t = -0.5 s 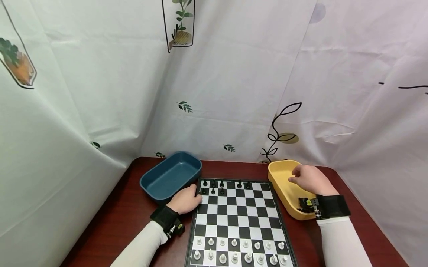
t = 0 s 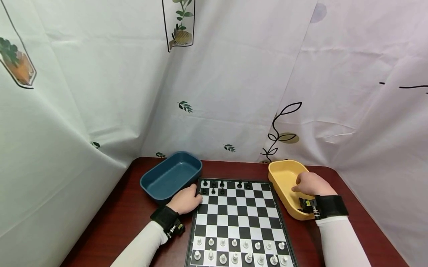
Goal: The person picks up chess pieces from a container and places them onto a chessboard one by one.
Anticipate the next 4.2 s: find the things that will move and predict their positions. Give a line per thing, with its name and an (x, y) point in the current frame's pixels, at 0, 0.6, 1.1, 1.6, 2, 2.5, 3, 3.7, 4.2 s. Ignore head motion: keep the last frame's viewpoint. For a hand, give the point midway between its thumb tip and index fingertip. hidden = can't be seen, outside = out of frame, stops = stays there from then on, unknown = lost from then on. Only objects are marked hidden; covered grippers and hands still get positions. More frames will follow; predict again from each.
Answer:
black chess knight: hidden hidden hidden hidden hidden hidden hidden (285, 168) (276, 170)
right hand: (299, 191) (307, 202) (307, 204) (309, 201) (309, 201) (309, 192) (297, 179) (286, 172) (275, 172)

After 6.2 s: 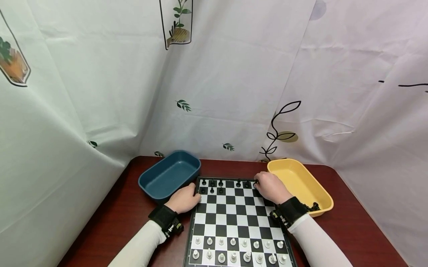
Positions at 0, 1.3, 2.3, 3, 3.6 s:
right hand: (258, 186) (261, 178) (296, 180) (308, 193) (307, 200)

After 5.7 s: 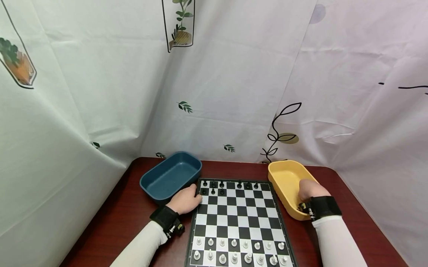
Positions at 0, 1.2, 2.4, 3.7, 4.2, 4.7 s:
black chess rook: hidden hidden (280, 169) (264, 185) stops
right hand: (308, 198) (303, 191) (280, 170) (268, 186) stops

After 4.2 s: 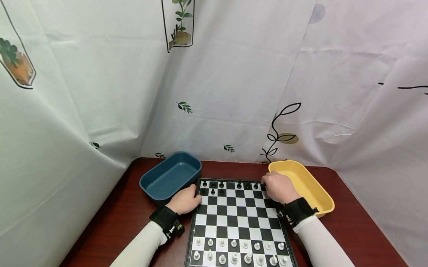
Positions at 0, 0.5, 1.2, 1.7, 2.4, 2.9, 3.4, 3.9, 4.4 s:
right hand: (268, 186) (267, 183) (284, 169) (290, 174) (291, 182) (291, 195) (301, 204) (307, 208) (306, 208)

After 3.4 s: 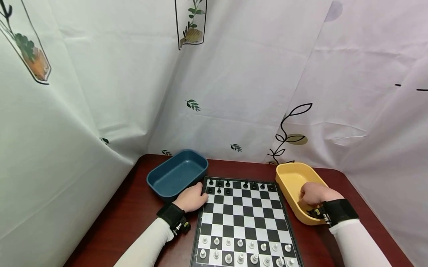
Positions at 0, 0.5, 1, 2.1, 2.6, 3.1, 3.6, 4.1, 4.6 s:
tall black chess king: hidden hidden hidden hidden (301, 201) (299, 197) (298, 184) (283, 171) (260, 171)
right hand: (309, 206) (315, 210) (314, 211) (305, 201) (300, 194) (297, 191) (298, 179) (286, 166) (261, 165)

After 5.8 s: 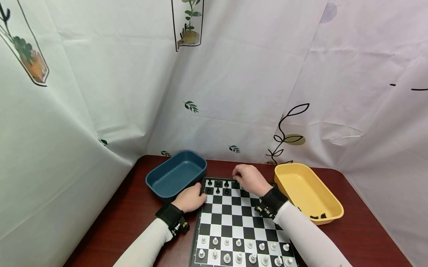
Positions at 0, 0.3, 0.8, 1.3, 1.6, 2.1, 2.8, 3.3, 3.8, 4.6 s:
right hand: (235, 178) (234, 178) (234, 180) (235, 180) (235, 181) (248, 172) (293, 171) (297, 177) (296, 191) (302, 205)

